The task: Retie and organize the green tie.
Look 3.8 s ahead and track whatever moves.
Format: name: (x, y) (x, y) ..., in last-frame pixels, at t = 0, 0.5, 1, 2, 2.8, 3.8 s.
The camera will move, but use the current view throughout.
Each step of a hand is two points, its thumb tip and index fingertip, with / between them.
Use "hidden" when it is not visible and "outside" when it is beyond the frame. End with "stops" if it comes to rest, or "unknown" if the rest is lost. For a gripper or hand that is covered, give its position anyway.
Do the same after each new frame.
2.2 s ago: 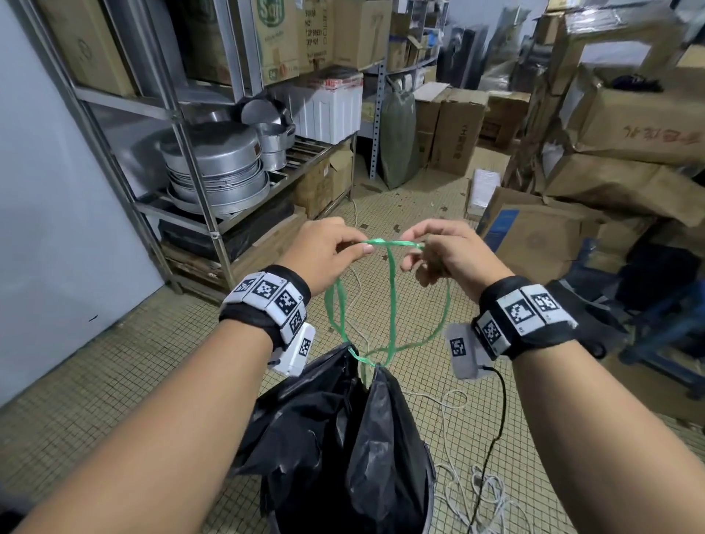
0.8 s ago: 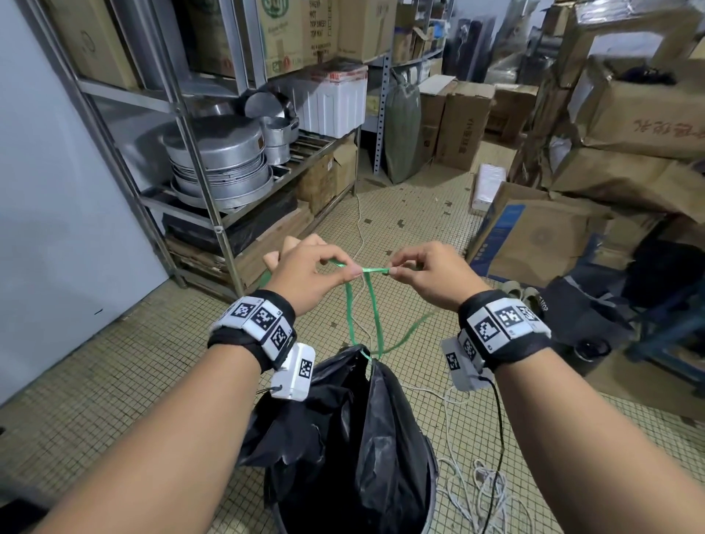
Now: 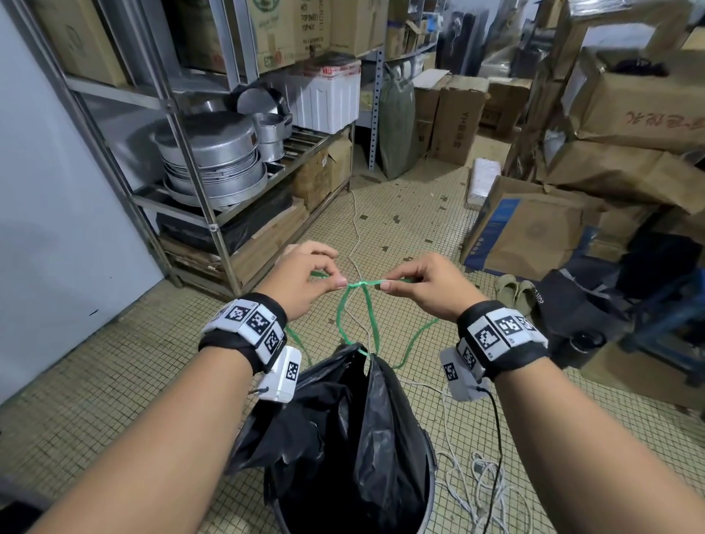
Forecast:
green plastic tie: (365, 302) (371, 308) (373, 323) (370, 342) (373, 347) (402, 264)
left hand: (344, 280)/(339, 285) (351, 292)/(346, 301) (337, 297)/(338, 307) (335, 323)/(330, 334) (326, 321)/(311, 330) (402, 168)/(399, 194)
right hand: (379, 284)/(378, 287) (397, 298)/(398, 307) (407, 321)/(412, 329) (404, 343)/(414, 352) (426, 342)/(445, 353) (430, 169)/(448, 200)

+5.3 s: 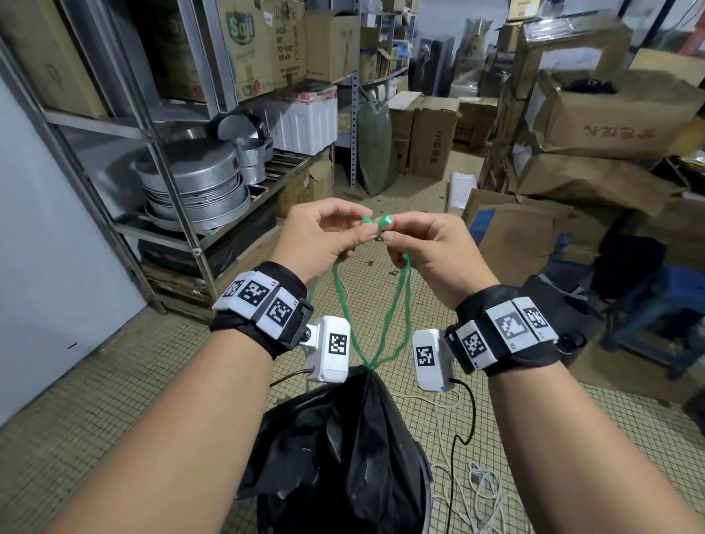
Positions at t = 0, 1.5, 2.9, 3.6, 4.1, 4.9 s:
green plastic tie: (380, 281) (386, 292) (366, 269) (365, 296) (368, 317) (361, 338)
left hand: (375, 231)/(366, 219) (370, 230)/(356, 236) (305, 236)/(297, 239) (316, 251)/(307, 249) (348, 301)/(350, 297) (332, 340)/(320, 340)
right hand: (385, 238)/(377, 228) (388, 228)/(381, 238) (422, 241)/(411, 247) (424, 243)/(417, 252) (394, 285)/(401, 300) (404, 349)/(411, 338)

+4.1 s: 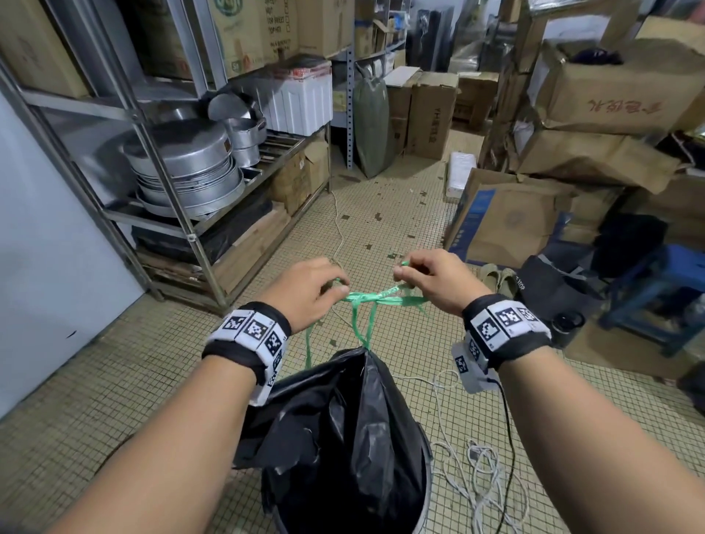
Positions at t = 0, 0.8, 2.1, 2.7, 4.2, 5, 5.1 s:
green plastic tie: (367, 302) (360, 324) (354, 343) (350, 346) (357, 345) (357, 323) (358, 320)
left hand: (347, 286)/(348, 282) (331, 326)/(318, 326) (277, 332)/(270, 340) (286, 340)/(275, 347) (331, 339)/(323, 343) (286, 222)/(270, 217) (303, 207)/(287, 197)
right hand: (394, 269)/(401, 284) (404, 334)/(412, 323) (433, 354)/(437, 349) (359, 351)/(363, 344) (389, 341)/(399, 349) (411, 254)/(421, 241) (401, 248)/(410, 230)

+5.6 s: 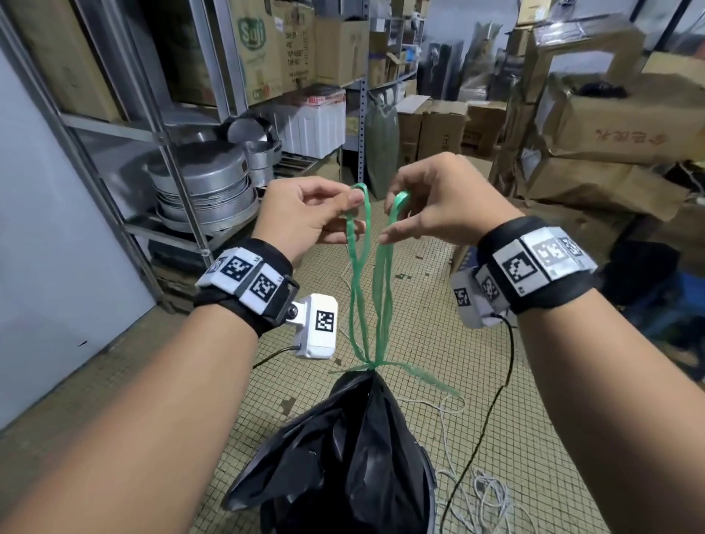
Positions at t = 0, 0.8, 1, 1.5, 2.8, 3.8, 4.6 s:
green plastic tie: (371, 292) (369, 282) (372, 284) (378, 292) (388, 304) (381, 321) (374, 287)
left hand: (360, 195)/(355, 196) (360, 178)/(361, 183) (354, 187)/(361, 189) (372, 240)/(375, 236) (376, 245)/(369, 234) (373, 245)/(366, 244) (308, 248)/(307, 246)
right hand: (378, 242)/(393, 217) (367, 217)/(378, 220) (366, 222)/(379, 220) (391, 211)/(400, 206) (386, 247)/(391, 231) (381, 238)/(387, 263) (434, 256)/(420, 265)

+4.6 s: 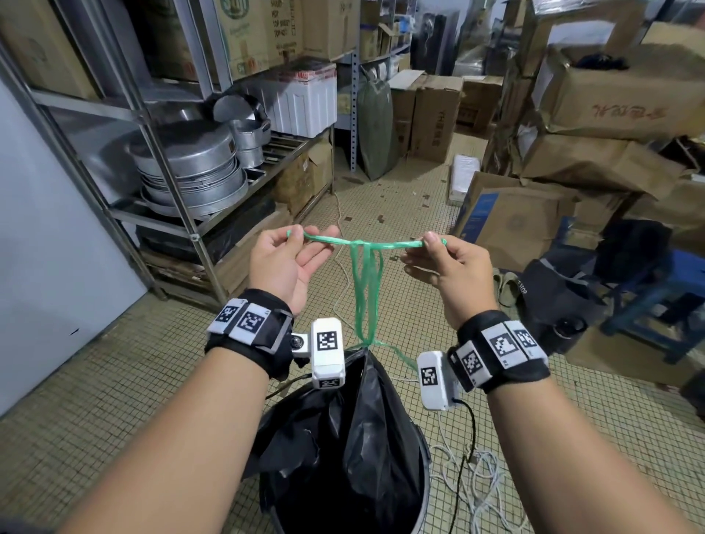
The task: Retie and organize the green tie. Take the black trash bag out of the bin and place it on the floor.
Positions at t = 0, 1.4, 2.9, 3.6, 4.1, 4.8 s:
green plastic tie: (367, 270) (361, 326) (324, 358) (346, 381) (331, 392) (327, 376)
black trash bag: (344, 443) (344, 443) (359, 474) (370, 501) outside outside
left hand: (297, 230)/(296, 227) (313, 310)/(306, 313) (287, 347)/(280, 348) (270, 465)/(246, 473) outside outside
right hand: (429, 236)/(414, 246) (405, 319)/(412, 316) (364, 368)/(337, 354) (350, 364)/(345, 357) (346, 368)/(350, 358) (357, 348)/(361, 346)

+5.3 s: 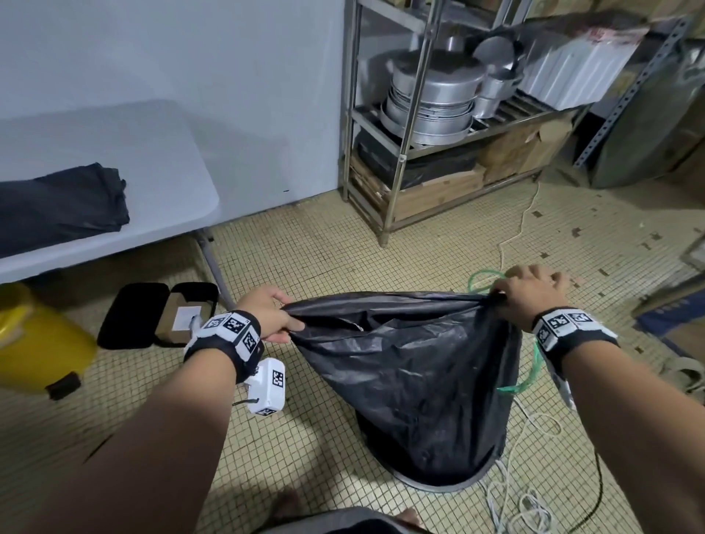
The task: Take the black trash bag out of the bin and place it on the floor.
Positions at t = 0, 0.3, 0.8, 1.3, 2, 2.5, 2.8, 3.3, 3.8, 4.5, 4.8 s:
green plastic tie: (496, 286) (524, 305) (524, 305) (524, 305) (524, 305) (524, 359) (513, 361) (488, 354) (490, 361) (492, 359) (497, 361)
black trash bag: (424, 374) (422, 382) (412, 383) (421, 388) (446, 400) (453, 398) (456, 396) (462, 395) (458, 395) (463, 401) (468, 401)
left hand: (299, 330)/(292, 307) (282, 327)/(291, 304) (281, 309)/(283, 299) (335, 350)/(366, 313) (416, 292)/(394, 282) (415, 326)/(405, 267) (427, 337)/(431, 270) (465, 318)/(471, 302) (457, 314)/(471, 321) (464, 355)/(459, 327) (489, 332)/(468, 304)
right hand: (486, 311)/(490, 295) (412, 352)/(399, 300) (396, 311)/(406, 312) (401, 299)/(409, 302) (450, 352)/(437, 335) (482, 336)/(473, 332) (475, 330)/(470, 327) (486, 312)/(488, 308) (477, 328)/(481, 312) (469, 340)/(472, 322) (469, 336)/(471, 325)

